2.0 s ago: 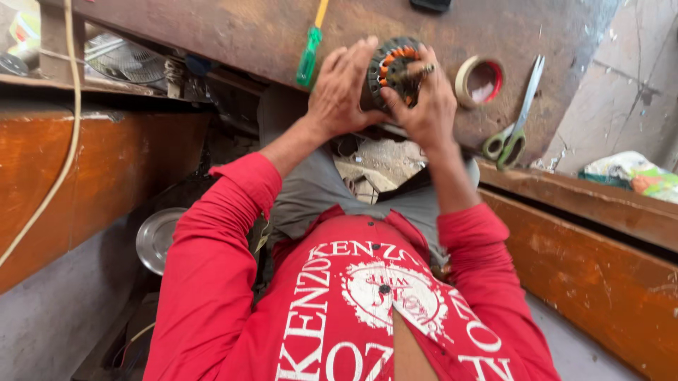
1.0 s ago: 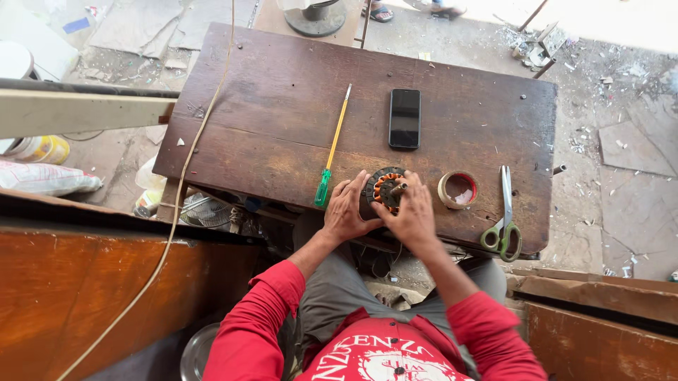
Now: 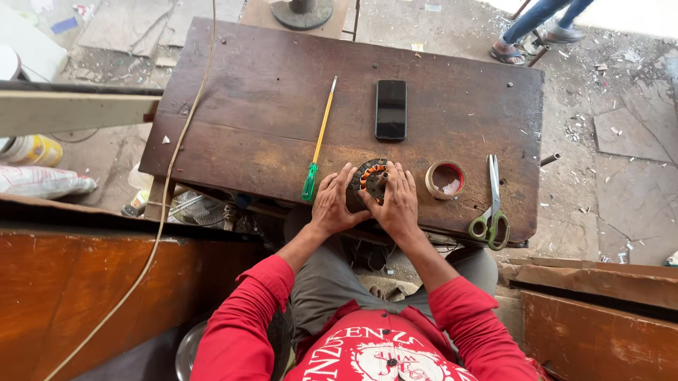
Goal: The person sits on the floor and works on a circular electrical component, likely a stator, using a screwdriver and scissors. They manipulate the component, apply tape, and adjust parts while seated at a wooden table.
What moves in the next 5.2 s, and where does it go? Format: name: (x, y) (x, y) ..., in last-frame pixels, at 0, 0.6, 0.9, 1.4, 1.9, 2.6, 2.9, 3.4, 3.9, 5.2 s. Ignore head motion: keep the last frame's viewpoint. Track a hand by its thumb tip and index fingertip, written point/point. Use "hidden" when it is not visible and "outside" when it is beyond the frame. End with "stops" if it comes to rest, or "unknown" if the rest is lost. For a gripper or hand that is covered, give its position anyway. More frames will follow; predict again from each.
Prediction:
round motor stator with copper windings and shaft: (376, 183) (375, 181) (387, 187) (405, 186) (396, 206) (430, 224) (397, 220) (432, 230) (404, 227) (361, 174)
left hand: (371, 212)/(348, 164) (373, 212)/(348, 163) (384, 210)/(352, 162) (419, 213)/(381, 170) (371, 198)/(396, 181) (418, 243)/(410, 195) (380, 210)/(405, 194) (422, 251)/(417, 204) (382, 207)/(416, 205) (370, 207)/(343, 165)
right hand: (361, 193)/(387, 162) (366, 183)/(381, 163) (403, 168)/(392, 168) (423, 180)/(404, 169) (428, 205)/(415, 194) (414, 237)/(431, 219) (413, 230)/(416, 206) (450, 237)/(435, 214) (420, 235)/(427, 207) (412, 194)/(452, 167)

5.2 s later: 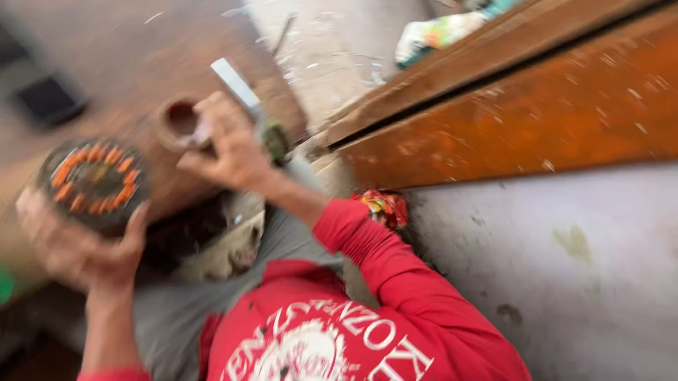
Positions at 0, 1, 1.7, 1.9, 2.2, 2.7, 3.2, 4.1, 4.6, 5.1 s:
round motor stator with copper windings and shaft: (94, 182) (116, 152) (133, 157) (135, 156) (135, 174) (120, 168) (117, 172) (119, 181) (116, 178) (127, 170)
left hand: (150, 210)/(49, 191) (165, 188)/(67, 173) (168, 176)/(107, 152) (113, 148)/(123, 135) (90, 168)/(117, 160) (85, 169)/(77, 148) (102, 162)/(100, 145) (106, 159)/(128, 157) (114, 169)/(91, 155) (126, 160)/(129, 159)
right hand: (184, 164)/(202, 103) (193, 140)/(221, 90) (213, 127)/(227, 96) (220, 136)/(235, 106) (214, 142)/(226, 111) (167, 162)/(156, 147) (128, 163)/(113, 153) (124, 161)/(109, 158) (127, 157)/(115, 148) unknown

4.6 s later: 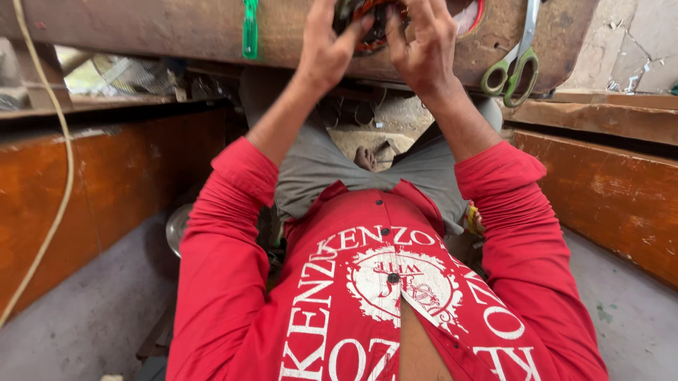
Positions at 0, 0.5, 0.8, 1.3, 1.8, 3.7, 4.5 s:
round motor stator with copper windings and shaft: (370, 21) (373, 21) (379, 16) (376, 8) (380, 8) (381, 21) (387, 9)
left hand: (374, 11)/outside (380, 11)/(380, 12) (380, 9)/outside (378, 13)/outside (385, 15)/outside (391, 3)/outside (390, 5)/outside

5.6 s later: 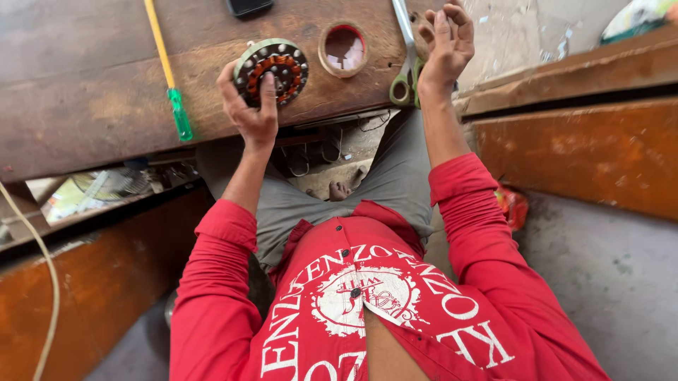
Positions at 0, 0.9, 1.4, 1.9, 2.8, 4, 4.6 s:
round motor stator with copper windings and shaft: (271, 73) (282, 60) (274, 59) (266, 71) (265, 83) stops
left hand: (269, 78)/(241, 64) (274, 81)/(227, 56) (273, 77)/(231, 60) (272, 82)/(242, 70) (270, 88)/(240, 76) (271, 83)/(239, 70) (271, 88)/(241, 76)
right hand: (443, 19)/(448, 11) (458, 10)/outside (450, 23)/(447, 6) (454, 11)/(441, 4) (446, 20)/(434, 10) (446, 20)/(434, 9) (440, 27)/(429, 17)

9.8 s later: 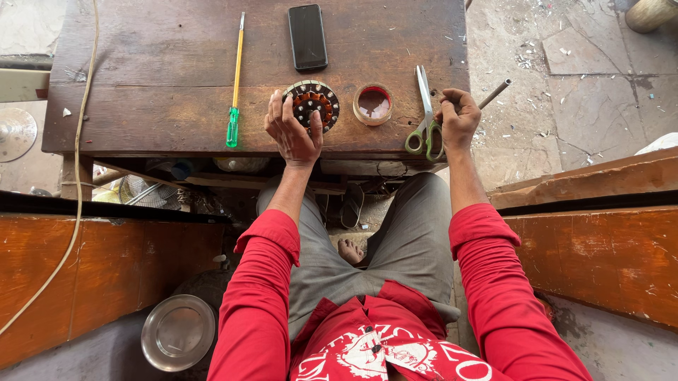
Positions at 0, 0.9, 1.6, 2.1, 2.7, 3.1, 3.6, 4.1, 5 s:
left hand: (314, 113)/(290, 98) (315, 115)/(290, 98) (314, 114)/(290, 98) (315, 113)/(290, 98) (314, 114)/(290, 98) (321, 136)/(295, 120) (355, 289)/(357, 269) (353, 297)/(345, 268) (344, 281)/(346, 263)

